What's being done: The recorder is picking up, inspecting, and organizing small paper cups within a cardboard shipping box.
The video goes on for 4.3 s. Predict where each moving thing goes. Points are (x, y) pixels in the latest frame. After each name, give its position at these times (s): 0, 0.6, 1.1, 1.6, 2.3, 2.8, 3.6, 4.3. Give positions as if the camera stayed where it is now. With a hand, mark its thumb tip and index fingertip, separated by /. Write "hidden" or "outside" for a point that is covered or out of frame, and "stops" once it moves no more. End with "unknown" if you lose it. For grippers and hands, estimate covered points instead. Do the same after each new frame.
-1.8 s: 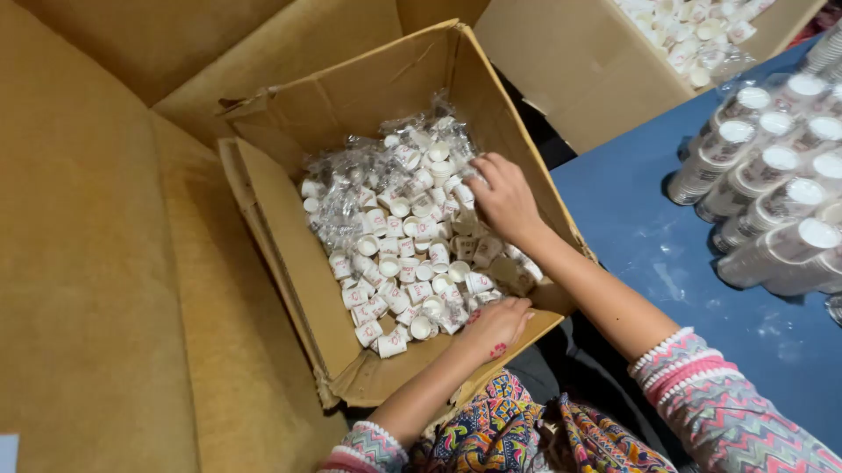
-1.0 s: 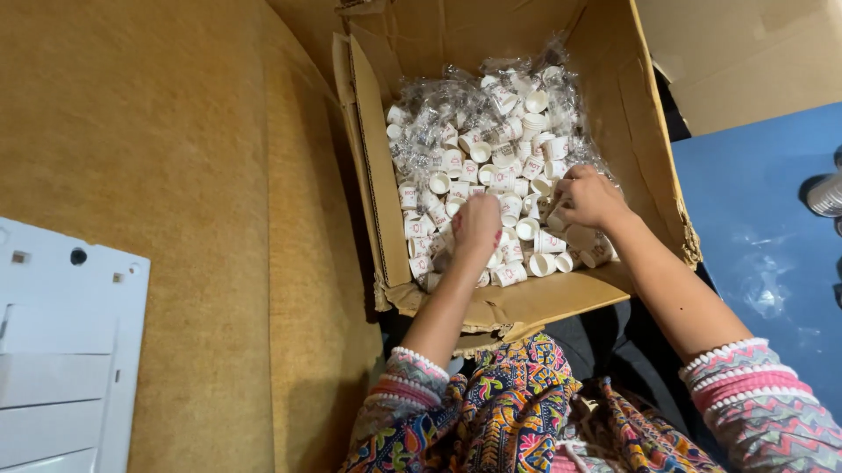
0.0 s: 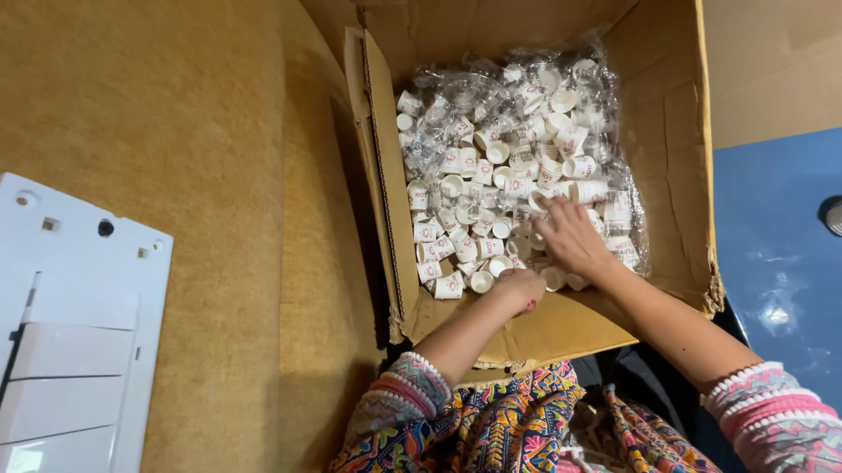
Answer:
clear plastic wrapping: (513, 125) (513, 125) (488, 129) (481, 141) (513, 130) (504, 138) (510, 115) (510, 115)
left hand: (526, 303)/(529, 302) (524, 313)/(525, 314) (539, 324)/(540, 326) (539, 327)/(542, 327) (542, 324)/(546, 326) (533, 308)/(536, 309) (460, 175)/(442, 169) (459, 194)/(440, 175)
right hand: (557, 236)/(535, 213) (419, 284)/(422, 251) (476, 280)/(478, 243) (459, 227)/(437, 223) (523, 215)/(523, 212) (465, 232)/(471, 228) (481, 162)/(488, 152) (493, 201)/(494, 194)

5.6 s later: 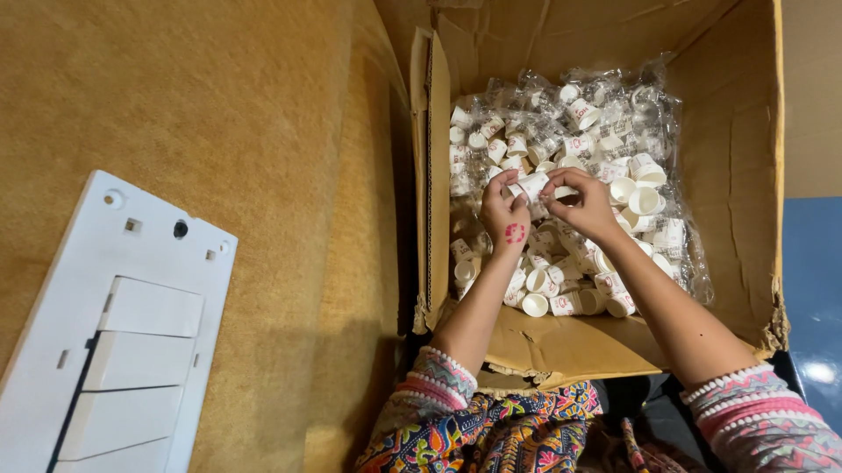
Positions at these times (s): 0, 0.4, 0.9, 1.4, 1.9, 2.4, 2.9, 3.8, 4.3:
stack of white paper cups: (522, 191) (520, 194) (522, 191) (522, 175) (525, 181) (527, 171) (524, 167) (522, 182) (524, 181)
white paper cup with red print: (539, 187) (542, 206) (540, 200) hidden hidden hidden hidden hidden hidden
white paper cup with red print: hidden hidden hidden (533, 247) (553, 174) (541, 173) hidden hidden hidden
left hand: (523, 196)/(515, 173) (527, 199)/(511, 169) (529, 200)/(496, 179) (531, 173)/(508, 168) (532, 176)/(513, 174) (539, 165)/(505, 157) (533, 167)/(517, 153) (530, 197)/(514, 177) (531, 198)/(519, 177)
right hand: (551, 202)/(547, 193) (545, 212)/(544, 199) (552, 208)/(543, 193) (534, 248)/(530, 234) (550, 188)/(558, 162) (542, 189)/(542, 163) (563, 215)/(562, 197) (574, 200)/(570, 192) (532, 255)/(527, 231)

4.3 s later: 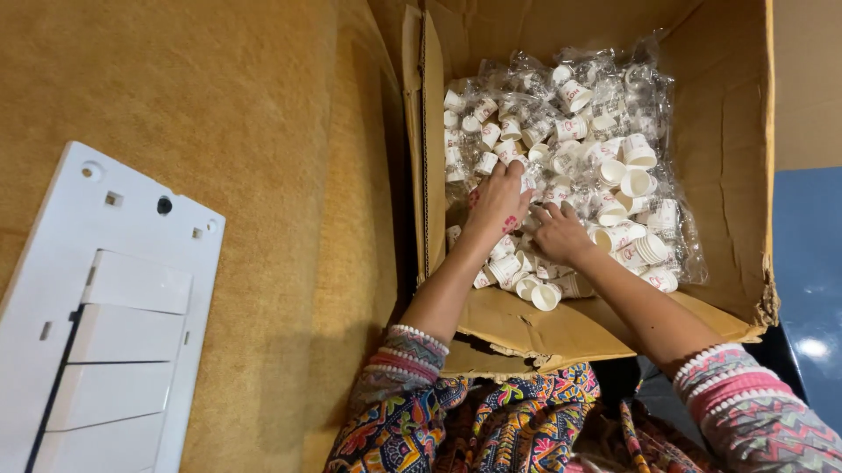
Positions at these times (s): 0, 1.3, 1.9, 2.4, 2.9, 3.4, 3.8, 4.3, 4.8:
stack of white paper cups: (521, 175) (536, 188) (529, 179) (535, 179) (532, 184) (533, 173) (524, 168) (530, 172) (533, 173)
white paper cup with red print: hidden hidden hidden hidden (552, 209) (564, 164) hidden hidden hidden
white paper cup with red print: hidden hidden hidden hidden hidden hidden hidden (553, 201) (566, 158)
left hand: (529, 192)/(517, 171) (545, 194)/(531, 162) (537, 181)/(527, 164) (542, 183)/(531, 164) (542, 196)/(535, 171) (538, 186)/(531, 157) (534, 172)/(524, 153) (540, 176)/(529, 160) (538, 177)/(529, 162)
right hand: (529, 249)/(524, 225) (543, 201)/(540, 173) (543, 234)/(542, 215) (525, 243)/(521, 220) (529, 247)/(527, 216) (571, 168)/(575, 150) (538, 198)/(545, 180) (559, 209)/(549, 185) (563, 165)/(575, 145)

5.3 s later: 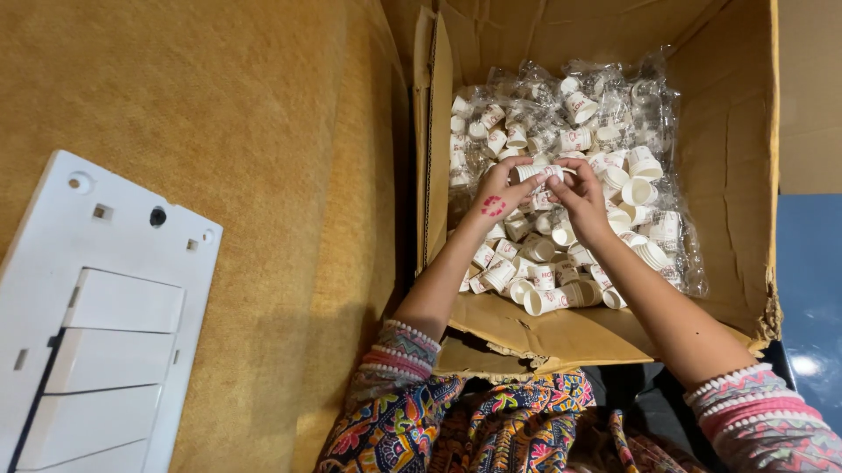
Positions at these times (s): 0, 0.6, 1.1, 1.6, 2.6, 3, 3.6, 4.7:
stack of white paper cups: (538, 175) (505, 116) (522, 108) (503, 181) (506, 235) (519, 233) stops
white paper cup with red print: hidden hidden hidden (547, 196) (548, 212) (547, 219) hidden hidden
left hand: (542, 178)/(532, 161) (514, 116)/(499, 106) (530, 108)/(512, 93) (510, 186)/(494, 168) (507, 227)/(508, 222) (506, 220)/(515, 216) (504, 219)/(509, 221) (506, 219)/(504, 220)
right hand: (559, 176)/(560, 163) (539, 207)/(526, 176) (541, 189)/(538, 183) (547, 205)/(556, 205) (535, 219)/(538, 213) (536, 220)/(531, 216) (527, 222)/(526, 200) (540, 162)/(557, 138)

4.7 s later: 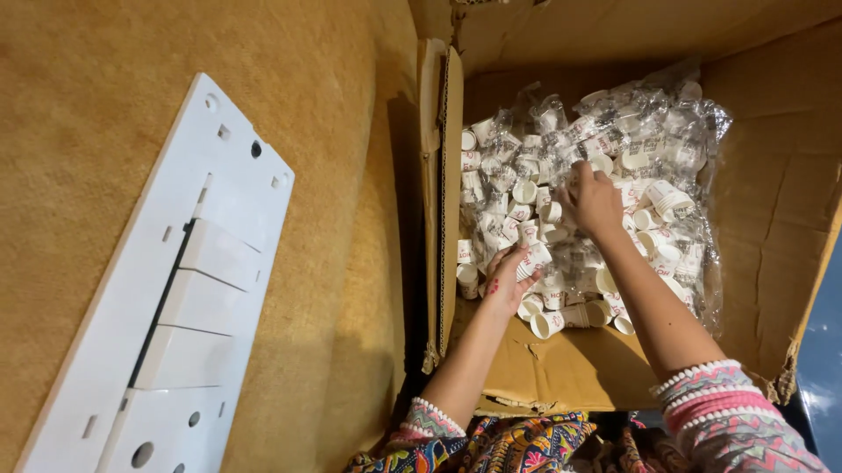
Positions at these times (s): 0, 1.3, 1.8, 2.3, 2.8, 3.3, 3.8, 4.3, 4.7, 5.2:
stack of white paper cups: (531, 261) (537, 274) (532, 254) (531, 254) (528, 259) (535, 254) (516, 260) (528, 240) (529, 244) (529, 250)
clear plastic wrapping: (605, 158) (604, 187) (594, 180) (599, 182) stops
white paper cup with red print: hidden hidden hidden (594, 191) (556, 242) (548, 244) hidden hidden hidden hidden
left hand: (525, 244)/(521, 245) (531, 255)/(531, 259) (518, 235)/(523, 237) (519, 235)/(522, 238) (515, 241)/(514, 244) (514, 238)/(510, 242) (537, 257)/(510, 250) (548, 240)/(524, 230) (553, 245)/(530, 237) (552, 251)/(526, 241)
right hand: (561, 188)/(579, 165) (588, 199)/(592, 183) (583, 206)/(582, 214) (590, 198)/(592, 188) (565, 248)/(577, 250) (560, 270)/(565, 254) (608, 239)/(601, 226) (609, 235)/(617, 232) (593, 223)/(610, 217) (612, 212)/(627, 200)

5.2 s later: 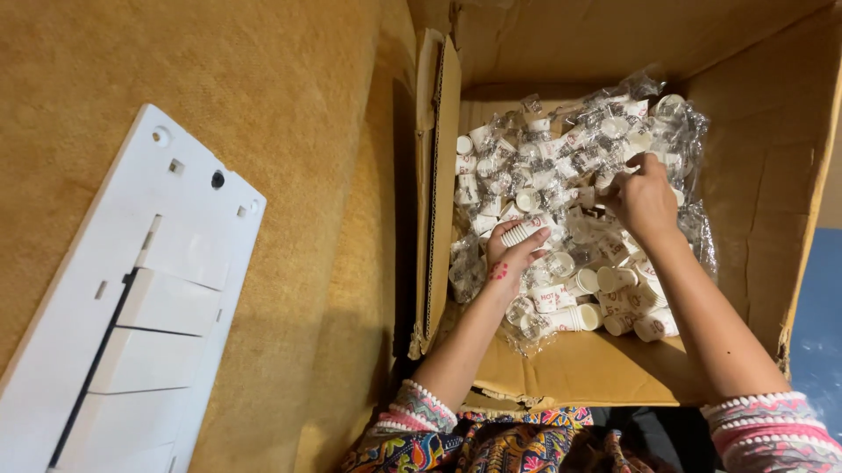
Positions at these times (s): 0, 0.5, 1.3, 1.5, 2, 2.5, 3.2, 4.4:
stack of white paper cups: (525, 231) (533, 232) (538, 259) (549, 247) (547, 235) (543, 239) (532, 225) (529, 228)
clear plastic wrapping: (589, 168) (589, 168) (589, 168) (592, 148) (596, 150) (596, 160) stops
white paper cup with red print: (610, 181) (582, 227) hidden hidden hidden hidden hidden hidden
white paper cup with red print: hidden hidden hidden hidden (470, 137) (478, 144) (570, 205) hidden
left hand: (547, 231)/(522, 224) (551, 235)/(530, 224) (559, 256)/(541, 243) (563, 248)/(552, 237) (560, 243)/(551, 226) (555, 245)/(543, 229) (540, 213)/(533, 208) (531, 218)/(523, 215)
right hand: (605, 196)/(620, 185) (581, 246)/(582, 206) (488, 155)/(474, 138) (483, 144)/(469, 131) (497, 156)/(476, 141) (484, 142)/(468, 117) (570, 209)/(577, 204) (555, 234)/(554, 223)

